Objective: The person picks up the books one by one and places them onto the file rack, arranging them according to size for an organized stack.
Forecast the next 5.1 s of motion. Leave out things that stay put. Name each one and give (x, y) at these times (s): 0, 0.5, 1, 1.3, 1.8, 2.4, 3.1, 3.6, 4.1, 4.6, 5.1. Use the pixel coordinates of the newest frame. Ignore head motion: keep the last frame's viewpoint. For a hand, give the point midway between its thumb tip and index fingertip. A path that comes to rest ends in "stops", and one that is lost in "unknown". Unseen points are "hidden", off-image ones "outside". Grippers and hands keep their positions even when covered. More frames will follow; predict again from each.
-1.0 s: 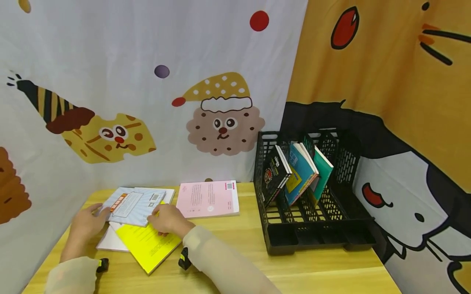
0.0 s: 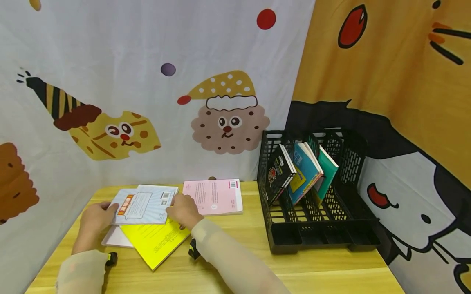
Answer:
light blue book with orange title: (143, 205) (149, 203) (176, 194) (195, 188) (217, 186) (222, 191) (220, 192) (222, 191) (219, 190) (228, 191) (226, 203)
left hand: (111, 204) (120, 197) (151, 191) (171, 186) (193, 183) (197, 188) (199, 188) (201, 187) (197, 190) (196, 180) (204, 188)
right hand: (170, 212) (180, 210) (204, 193) (222, 185) (244, 185) (249, 187) (233, 200) (235, 198) (239, 196) (244, 193) (238, 198)

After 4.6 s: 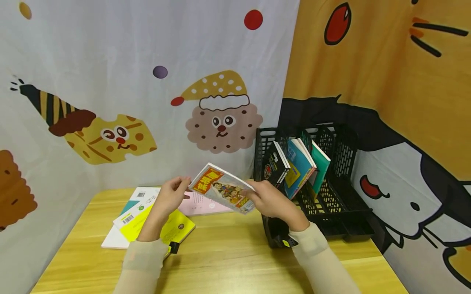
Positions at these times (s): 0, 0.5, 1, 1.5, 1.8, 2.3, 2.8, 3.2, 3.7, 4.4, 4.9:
light blue book with orange title: (224, 189) (222, 201) (220, 192) (220, 191) (220, 187) (222, 200) (223, 190) (220, 195) (226, 187) (222, 186) (236, 183)
left hand: (192, 179) (201, 187) (194, 181) (195, 181) (193, 180) (195, 185) (202, 184) (206, 189) (212, 194) (211, 191) (220, 195)
right hand: (239, 190) (235, 195) (242, 186) (242, 187) (243, 186) (236, 193) (237, 185) (235, 189) (245, 179) (240, 182) (238, 179)

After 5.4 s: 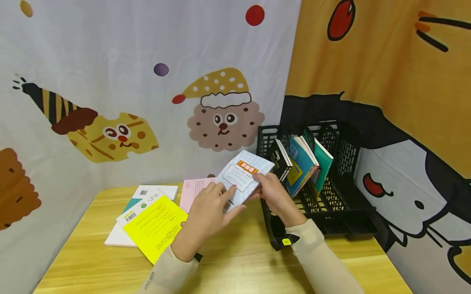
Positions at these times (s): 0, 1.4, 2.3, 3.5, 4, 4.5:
light blue book with orange title: (240, 177) (297, 161) (332, 152) (294, 164) (298, 163) (299, 164)
left hand: (239, 196) (243, 197) (271, 207) (271, 209) (271, 210) (246, 196)
right hand: (252, 176) (311, 157) (349, 151) (296, 176) (299, 186) (254, 191)

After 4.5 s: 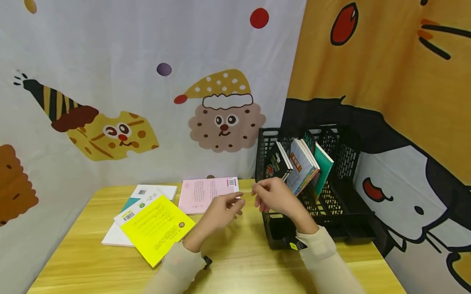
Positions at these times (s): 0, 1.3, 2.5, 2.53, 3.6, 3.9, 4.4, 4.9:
yellow book: (153, 226) (153, 227) (157, 233) (157, 233) (198, 183) (215, 184) (221, 202) (220, 187)
left hand: (246, 198) (138, 189) (141, 203) (141, 203) (171, 176) (188, 181) (191, 190) (191, 187)
right hand: (254, 193) (180, 249) (179, 232) (180, 231) (228, 179) (241, 178) (246, 177) (242, 173)

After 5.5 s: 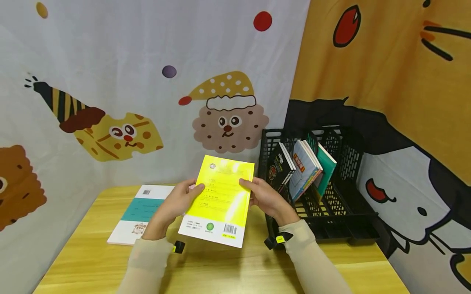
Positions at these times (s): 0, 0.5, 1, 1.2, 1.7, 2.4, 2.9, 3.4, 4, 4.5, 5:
yellow book: (219, 200) (226, 195) (233, 187) (236, 186) (262, 182) (314, 181) (343, 182) (362, 179) (354, 161) (332, 157) (328, 163)
left hand: (207, 184) (212, 182) (221, 194) (222, 195) (231, 202) (266, 209) (272, 212) stops
right hand: (238, 182) (241, 180) (249, 174) (251, 173) (275, 173) (330, 171) (360, 170) (385, 169) (371, 162) (340, 165) (333, 173)

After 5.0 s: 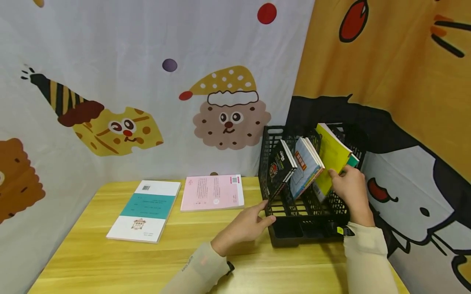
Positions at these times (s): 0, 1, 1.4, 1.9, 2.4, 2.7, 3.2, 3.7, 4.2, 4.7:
left hand: (273, 209) (274, 210) (273, 211) (273, 211) (268, 208) (254, 201) (222, 184) (192, 182) (191, 189) (187, 192)
right hand: (335, 171) (335, 189) (334, 182) (338, 189) (311, 177) (274, 182) (235, 181) (232, 186) (232, 195) (232, 201)

